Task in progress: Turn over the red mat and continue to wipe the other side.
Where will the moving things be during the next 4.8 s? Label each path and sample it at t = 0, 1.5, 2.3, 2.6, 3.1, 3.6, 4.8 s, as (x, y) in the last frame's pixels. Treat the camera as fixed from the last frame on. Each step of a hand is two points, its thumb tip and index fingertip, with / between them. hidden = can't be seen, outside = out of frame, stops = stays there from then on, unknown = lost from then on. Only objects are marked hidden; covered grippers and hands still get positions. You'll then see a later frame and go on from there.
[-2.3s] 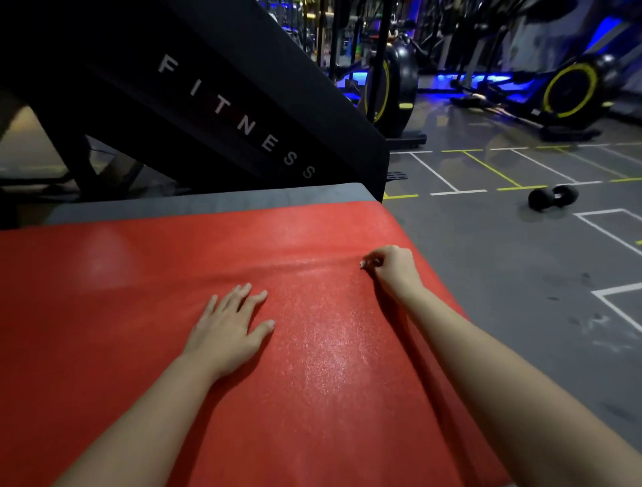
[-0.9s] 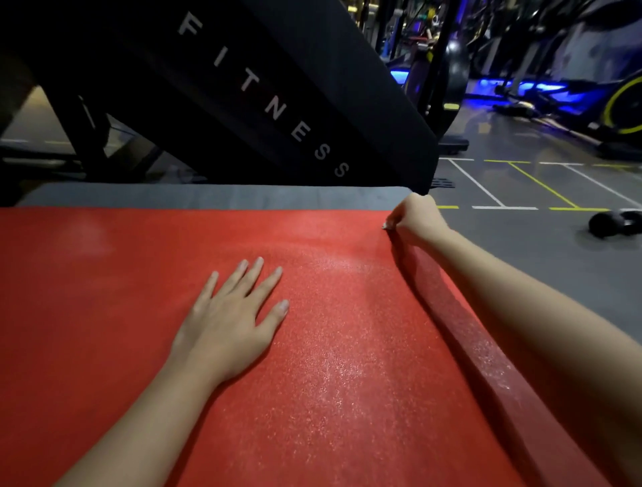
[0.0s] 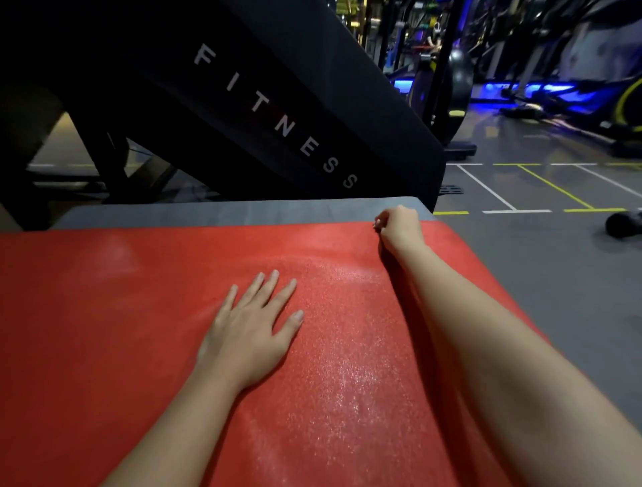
small white wipe: (378, 223) (409, 312) outside outside outside outside outside
red padded mat: (231, 341) (231, 365) outside outside outside outside outside
left hand: (299, 311)/(295, 273) (301, 311)/(292, 277) outside outside outside outside outside
right hand: (387, 230)/(377, 231) (424, 323)/(408, 321) outside outside outside outside outside

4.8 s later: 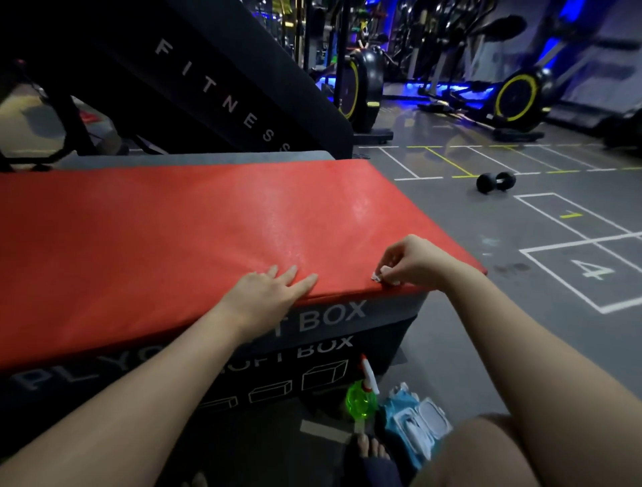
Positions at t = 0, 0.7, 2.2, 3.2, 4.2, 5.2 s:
small white wipe: (377, 276) (353, 258) (324, 202) (318, 180) (308, 159) (303, 179)
red padded mat: (206, 239) (225, 243) (239, 224) (238, 217) (238, 204) (226, 209)
left hand: (280, 290)/(317, 266) (306, 295)/(302, 274) (254, 215)/(250, 200) (255, 212)/(251, 199) (256, 208)/(252, 193) (255, 206)/(250, 192)
right hand: (387, 276)/(381, 278) (361, 259)/(356, 259) (330, 203)/(326, 203) (323, 182)/(321, 181) (308, 159)/(310, 159) (309, 178)/(305, 178)

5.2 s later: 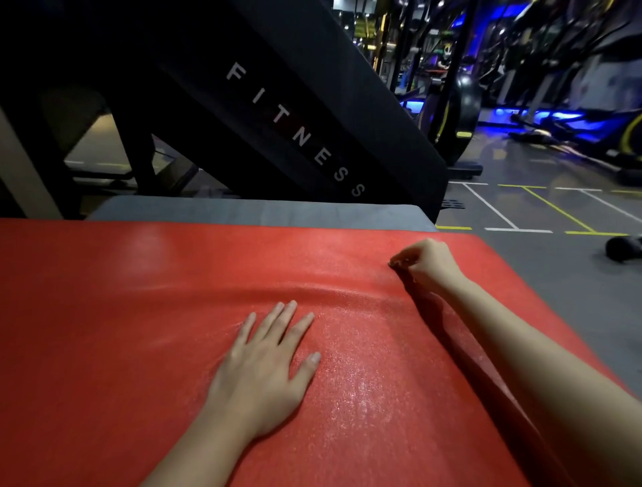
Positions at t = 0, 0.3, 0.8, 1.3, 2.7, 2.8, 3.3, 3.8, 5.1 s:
small white wipe: (392, 264) (391, 252) (397, 267) (399, 300) outside outside outside outside outside
red padded mat: (271, 341) (274, 350) (271, 360) (276, 363) (178, 473) outside outside outside outside
left hand: (320, 352)/(313, 303) (322, 353)/(313, 304) (316, 353)/(311, 306) (315, 354)/(301, 305) outside/(284, 463) outside outside outside outside
right hand: (401, 264)/(395, 262) (399, 255)/(389, 251) (401, 270)/(398, 266) (404, 305)/(400, 301) outside outside outside outside outside

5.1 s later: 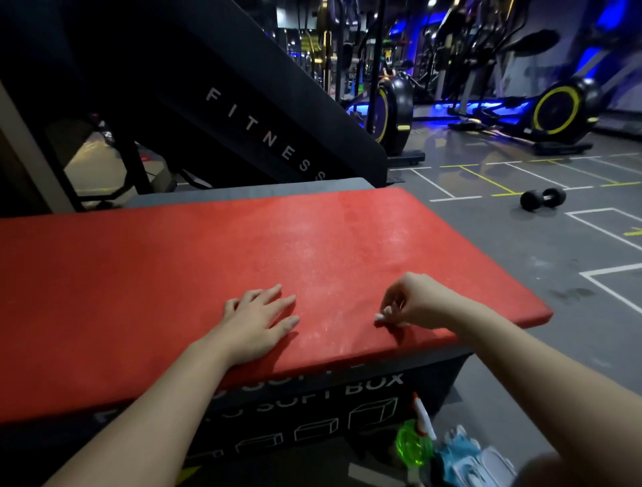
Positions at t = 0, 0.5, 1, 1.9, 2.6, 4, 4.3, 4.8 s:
small white wipe: (381, 316) (371, 293) (371, 272) (356, 244) (338, 218) (327, 196) (324, 200) (315, 198)
red padded mat: (246, 281) (257, 276) (268, 273) (280, 253) (280, 238) (277, 246) stops
left hand: (296, 316)/(297, 296) (297, 277)/(290, 256) (291, 274)/(286, 253) (297, 232)/(290, 222) (296, 228)/(289, 214) stops
right hand: (382, 314)/(385, 314) (369, 295)/(379, 296) (370, 278)/(375, 278) (355, 249)/(356, 248) (336, 218)/(337, 220) (328, 197)/(328, 198) (324, 200)/(331, 201) (320, 198)/(318, 199)

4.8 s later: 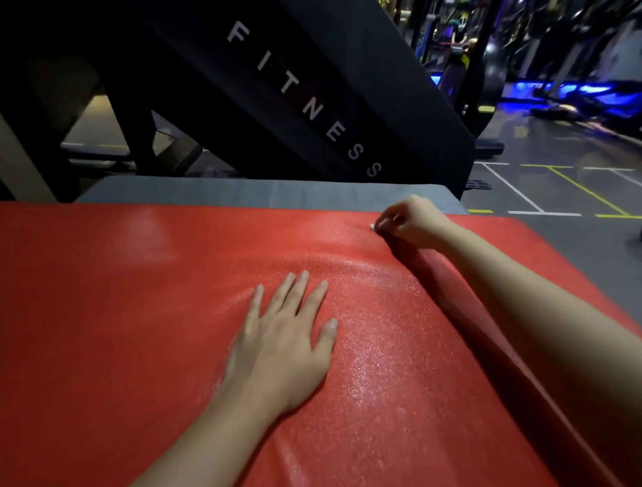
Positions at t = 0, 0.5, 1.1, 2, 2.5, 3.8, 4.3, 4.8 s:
small white wipe: (374, 227) (383, 251) (409, 328) outside outside outside outside outside
red padded mat: (291, 336) (285, 347) (285, 357) (195, 463) outside outside outside (228, 442)
left hand: (335, 317)/(326, 269) (335, 315)/(324, 272) (333, 315)/(323, 273) outside/(306, 440) unknown
right hand: (383, 229)/(380, 229) (385, 250)/(387, 249) (418, 326)/(414, 326) outside outside outside outside outside

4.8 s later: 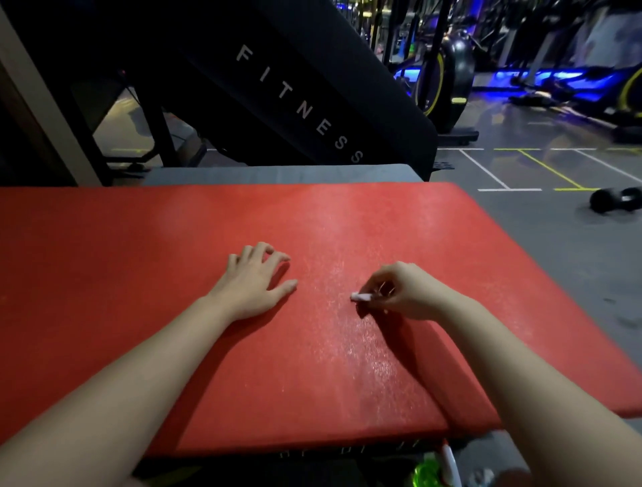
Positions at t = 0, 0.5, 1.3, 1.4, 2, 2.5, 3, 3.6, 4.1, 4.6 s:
small white wipe: (360, 297) (358, 271) (347, 204) (345, 207) (342, 199) (323, 181) (326, 202) (336, 250) (339, 273) (348, 325)
red padded mat: (271, 289) (278, 280) (277, 262) (278, 262) (281, 253) (276, 251) (273, 258) (266, 269) (266, 284) (269, 288)
left hand: (297, 283)/(286, 260) (291, 261)/(286, 235) (289, 257)/(285, 231) (289, 257)/(285, 229) (290, 257)/(286, 229) (289, 256)/(285, 228) (289, 255)/(285, 230) stops
right hand: (358, 301)/(363, 303) (358, 272)/(360, 276) (349, 206)/(348, 209) (345, 207)/(348, 210) (338, 201)/(346, 204) (322, 183)/(328, 187) (328, 200)/(326, 204) (340, 249)/(337, 251) (342, 270)/(338, 274) (355, 324)/(345, 327)

